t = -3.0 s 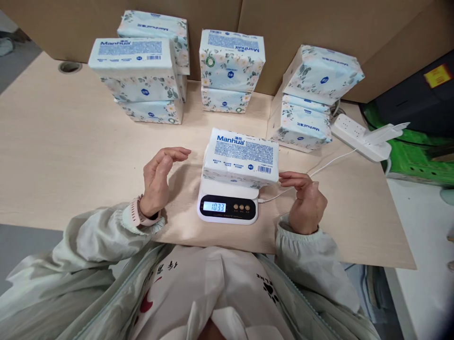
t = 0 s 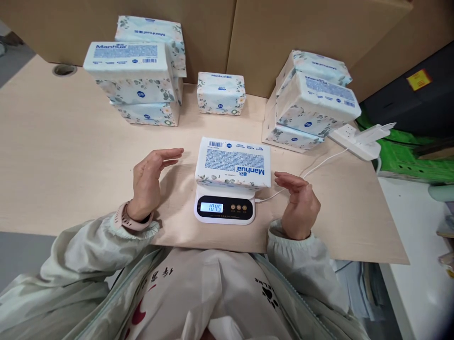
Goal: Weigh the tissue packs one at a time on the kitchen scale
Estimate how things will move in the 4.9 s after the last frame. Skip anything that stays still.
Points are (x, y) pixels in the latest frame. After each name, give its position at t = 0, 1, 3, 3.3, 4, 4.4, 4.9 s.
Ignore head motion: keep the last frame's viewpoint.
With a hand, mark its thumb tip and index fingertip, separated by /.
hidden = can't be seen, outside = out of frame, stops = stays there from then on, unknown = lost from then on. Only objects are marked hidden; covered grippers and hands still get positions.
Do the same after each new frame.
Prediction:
Manhua floral tissue pack: (233, 164) (233, 164) (224, 115) stops
Manhua floral tissue pack: (221, 94) (221, 94) (221, 94) (221, 94) (232, 100) (231, 165) (231, 165)
left hand: (160, 152)/(179, 154) (159, 152)/(179, 156) (196, 97)/(219, 106) unknown
right hand: (308, 184)/(278, 180) (309, 183)/(276, 186) (256, 115)/(251, 100) (245, 92)/(243, 88) (285, 157)/(285, 109) (294, 194)/(294, 170) (304, 191)/(289, 176)

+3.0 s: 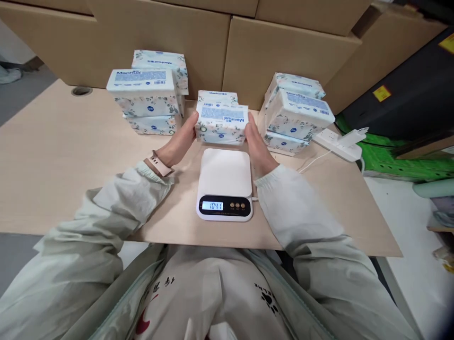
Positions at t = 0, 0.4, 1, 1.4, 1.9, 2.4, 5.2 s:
Manhua floral tissue pack: (222, 124) (219, 124) (229, 120) (240, 116) stops
Manhua floral tissue pack: (217, 97) (217, 97) (230, 110) (245, 88) stops
Manhua floral tissue pack: (144, 92) (144, 92) (144, 92) (144, 92) (144, 92) (144, 92) (213, 130)
right hand: (249, 122)/(244, 111) (239, 105)/(238, 102) (270, 149)/(267, 113) (285, 187)/(284, 166) (294, 184)/(281, 173) (291, 186)/(273, 177) (250, 150)/(240, 122)

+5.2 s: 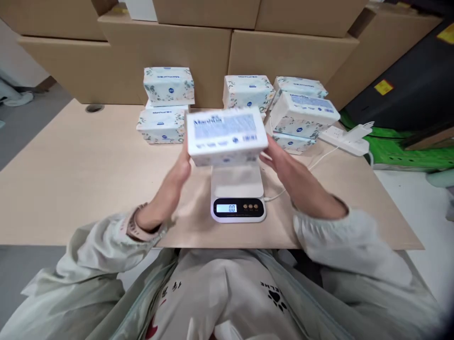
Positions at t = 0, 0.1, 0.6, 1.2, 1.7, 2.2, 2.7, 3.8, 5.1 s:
Manhua floral tissue pack: (226, 136) (240, 157) (241, 129) stops
right hand: (265, 152)/(252, 126) (281, 181)/(270, 153) (305, 174)/(287, 166) (304, 176)/(283, 174) (304, 176)/(282, 176) (300, 176)/(281, 177) (295, 178)/(281, 178) (246, 143)/(253, 116) unknown

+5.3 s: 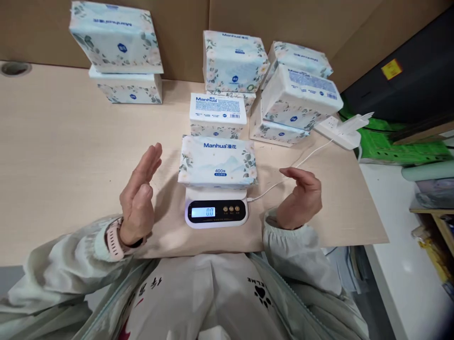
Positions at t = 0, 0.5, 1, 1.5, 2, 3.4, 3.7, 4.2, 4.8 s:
Manhua floral tissue pack: (116, 38) (116, 38) (116, 38) (116, 38) (116, 38) (116, 38) (116, 38) (96, 61) (200, 150)
left hand: (147, 182)/(151, 149) (146, 178)/(153, 149) (144, 173)/(162, 164) (143, 174)/(166, 171) (145, 173)/(167, 169) (120, 75)/(126, 64) unknown
right hand: (314, 189)/(286, 170) (318, 175)/(284, 170) (310, 171)/(271, 177) (305, 170)/(271, 177) (295, 171)/(271, 177) (259, 104)/(260, 77) (104, 40)/(147, 52) unknown

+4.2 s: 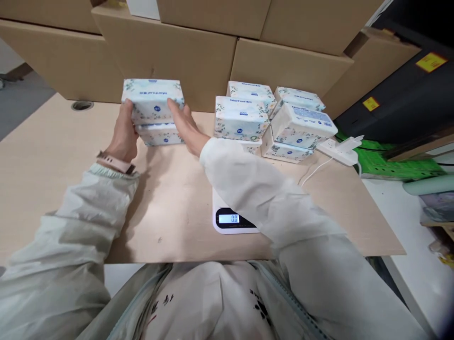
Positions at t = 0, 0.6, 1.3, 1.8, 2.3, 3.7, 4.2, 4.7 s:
Manhua floral tissue pack: (153, 100) (248, 160) (246, 171) (246, 171) (246, 171) (171, 172) (156, 177) (156, 177)
Manhua floral tissue pack: (159, 134) (159, 134) (159, 134) (159, 134) (159, 134) (159, 134) (189, 139) (247, 149)
left hand: (126, 95)/(137, 97) (215, 202)/(204, 153) (193, 183)/(199, 161) (193, 183)/(204, 164) (193, 183)/(206, 167) (143, 185)/(152, 170) unknown

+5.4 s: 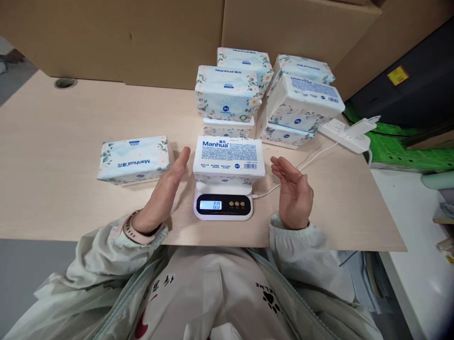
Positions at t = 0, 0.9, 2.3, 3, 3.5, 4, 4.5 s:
Manhua floral tissue pack: (227, 93) (227, 93) (227, 93) (227, 93) (227, 93) (227, 93) (233, 114)
Manhua floral tissue pack: (135, 160) (135, 160) (135, 160) (138, 167) (167, 106) (177, 91) (177, 91)
Manhua floral tissue pack: (229, 160) (229, 160) (93, 150) (101, 142) (148, 74) (164, 57) (164, 57)
right hand: (305, 173)/(279, 159) (307, 170)/(275, 164) (146, 182)/(147, 127) (191, 203)/(186, 163) (252, 170)/(254, 147) (264, 142)/(262, 123) (255, 166)/(270, 121)

